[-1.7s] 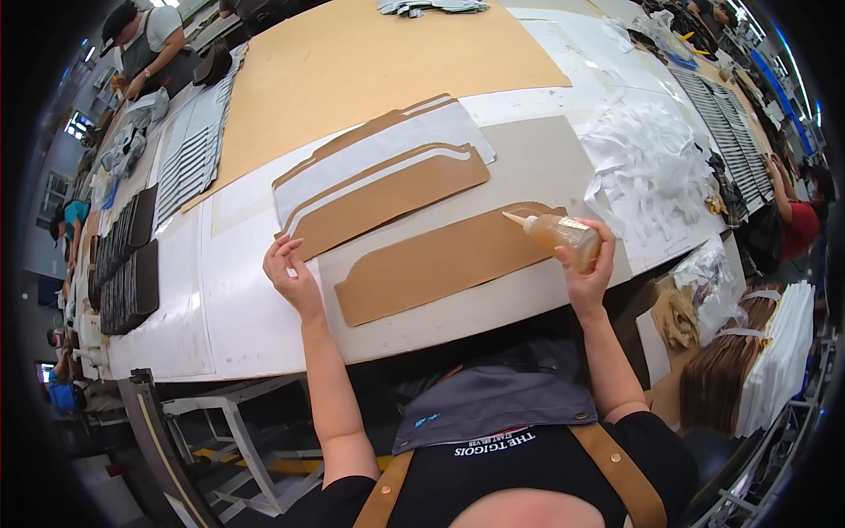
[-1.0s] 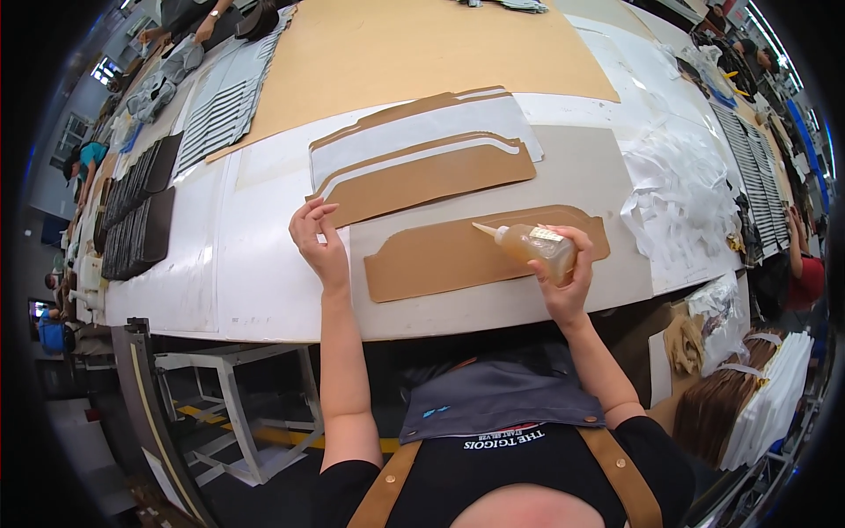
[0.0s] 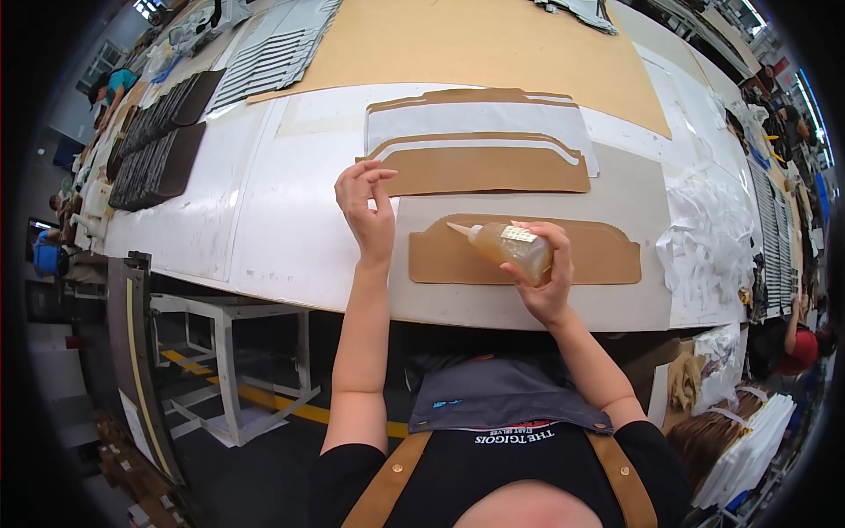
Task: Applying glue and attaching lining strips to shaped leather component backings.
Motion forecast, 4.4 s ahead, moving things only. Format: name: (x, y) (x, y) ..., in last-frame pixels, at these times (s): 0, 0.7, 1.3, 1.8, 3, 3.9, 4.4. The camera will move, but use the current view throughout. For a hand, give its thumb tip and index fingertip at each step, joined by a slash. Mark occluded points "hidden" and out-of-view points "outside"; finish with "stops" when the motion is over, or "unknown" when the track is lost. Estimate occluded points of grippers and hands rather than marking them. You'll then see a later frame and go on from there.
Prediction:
glue squeeze bottle: (508, 247) (482, 260) (638, 185) (652, 204) stops
white lining strip: hidden hidden hidden (676, 236) (663, 306) (580, 290) (574, 266)
left hand: (378, 181)/(393, 177) (370, 181)/(384, 175) (359, 180)/(370, 175) (361, 179)/(371, 175) (612, 307)/(602, 323) (541, 281)/(548, 255) (536, 273)/(537, 280)
right hand: (501, 263)/(534, 227) (476, 278)/(504, 240) (669, 198)/(654, 187) (678, 221)/(691, 220) (727, 322)/(702, 330) (619, 294)/(604, 285) (609, 265)/(598, 256)

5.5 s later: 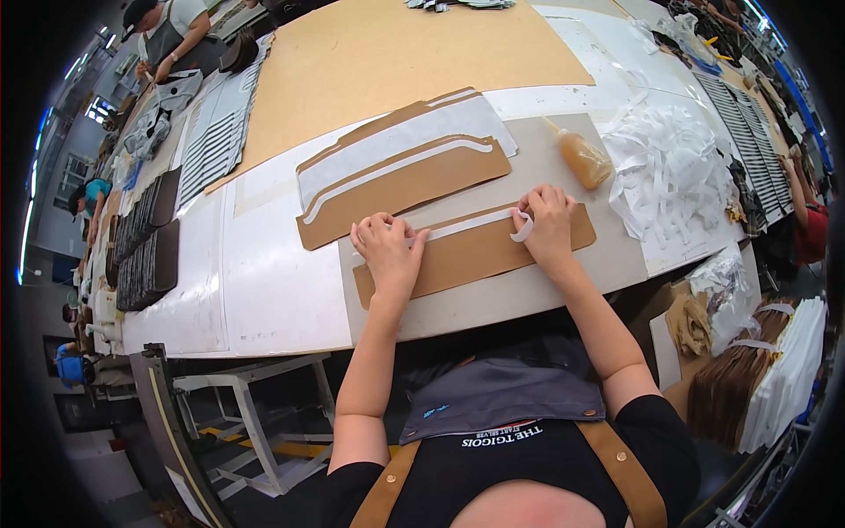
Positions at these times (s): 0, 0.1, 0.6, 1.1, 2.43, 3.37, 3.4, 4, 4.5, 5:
left hand: (425, 233)/(408, 238) (425, 233)/(409, 237) (431, 233)/(455, 221) (428, 238)/(457, 228) (530, 233)/(545, 210) (532, 238)/(554, 213) (533, 237)/(555, 212) (542, 239)/(551, 208) (423, 256)/(402, 233) (387, 252)/(373, 252)
right hand: (516, 212)/(524, 209) (517, 212)/(525, 209) (518, 210)/(526, 208) (543, 204)/(551, 203) (561, 233)/(562, 207) (567, 234)/(572, 215) (567, 234)/(571, 215) (566, 232)/(570, 213) (505, 248)/(501, 219) (454, 268)/(443, 244)

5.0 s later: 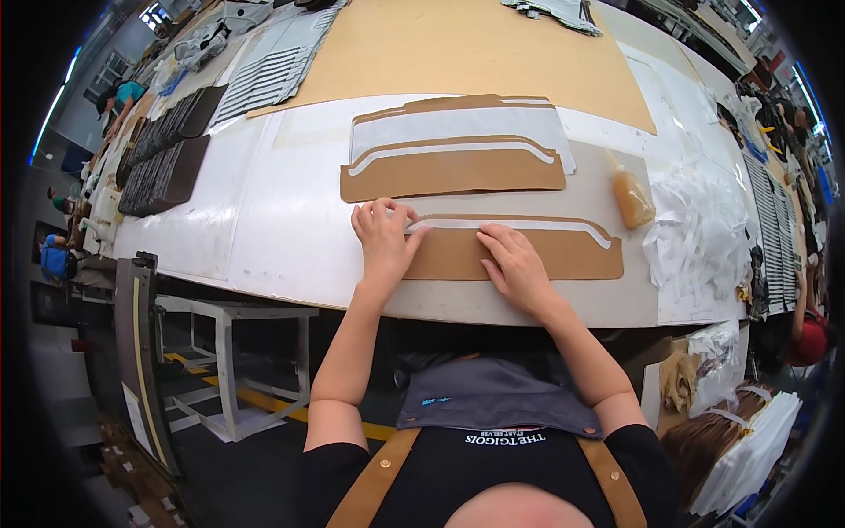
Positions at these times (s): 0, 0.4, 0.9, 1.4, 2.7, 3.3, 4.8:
left hand: (425, 227)/(411, 223) (421, 221)/(404, 229) (419, 221)/(401, 230) (378, 243)/(370, 237) (386, 265)/(396, 240) (387, 262)/(397, 242) (436, 260)/(411, 220)
right hand: (487, 262)/(484, 236) (467, 260)/(462, 233) (449, 257)/(441, 232) (446, 257)/(419, 236) (440, 259)/(418, 234) (431, 262)/(414, 234) (612, 246)/(616, 238)

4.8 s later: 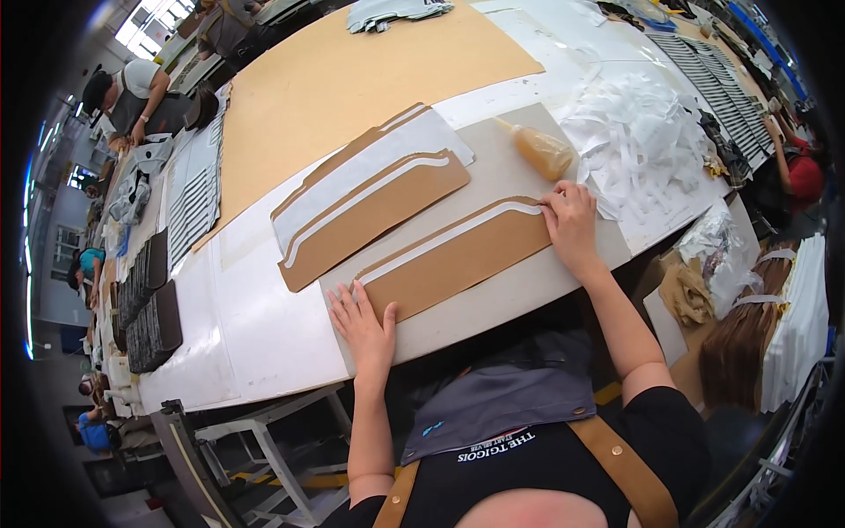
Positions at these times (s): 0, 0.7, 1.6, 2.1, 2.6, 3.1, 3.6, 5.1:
glue squeeze bottle: (543, 152) (543, 152) (544, 149) (625, 188) (603, 234) (600, 230) (592, 232) (515, 244)
shaped brown leather piece: (457, 257) (405, 236) (384, 210) stops
white lining strip: (448, 234) (397, 216) (367, 192) stops
left hand: (391, 304)/(354, 282) (344, 243)/(341, 243) (375, 238)/(366, 212) (371, 237)/(362, 216) (298, 249)/(306, 240) stops
right hand: (547, 207)/(546, 197) (510, 182)/(510, 175) (545, 162)/(569, 142) (639, 199)/(632, 184) (602, 242)/(627, 217) (601, 240)/(623, 212) (592, 243)/(615, 213) (515, 259)/(531, 225)

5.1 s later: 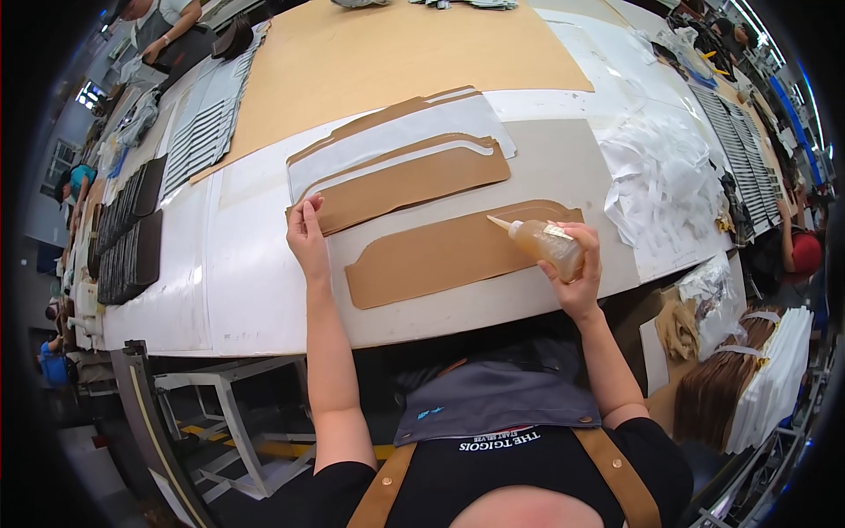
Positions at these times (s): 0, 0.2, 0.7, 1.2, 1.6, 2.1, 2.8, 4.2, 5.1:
glue squeeze bottle: (545, 244) (528, 246) (483, 254) (444, 259) (428, 264) (412, 280) (593, 182) (574, 247) (585, 162)
left hand: (306, 204)/(317, 197) (306, 203)/(316, 196) (307, 201)/(319, 195) (306, 200)/(319, 193) (303, 200)/(317, 193) (294, 204)/(307, 195) (280, 209)/(292, 200) (287, 209)/(298, 201) unknown
right hand: (540, 259)/(566, 229) (522, 263)/(546, 230) (479, 272)/(492, 238) (447, 278)/(448, 241) (433, 285)/(428, 247) (419, 301)/(413, 264) (608, 187)/(621, 177) (570, 264)/(598, 241) (599, 170)/(627, 168)

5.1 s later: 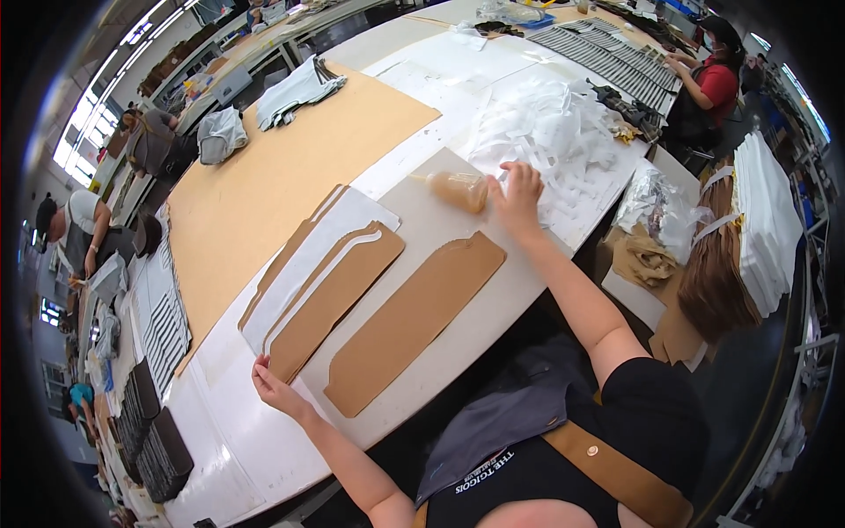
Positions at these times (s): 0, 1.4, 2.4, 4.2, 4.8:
white lining strip: hidden (470, 255) (395, 309) (400, 299) (400, 299)
right hand: (480, 183)/(504, 163) (472, 264)/(465, 250) (432, 272)/(434, 265) (442, 252)/(447, 245) (445, 249)/(450, 246)

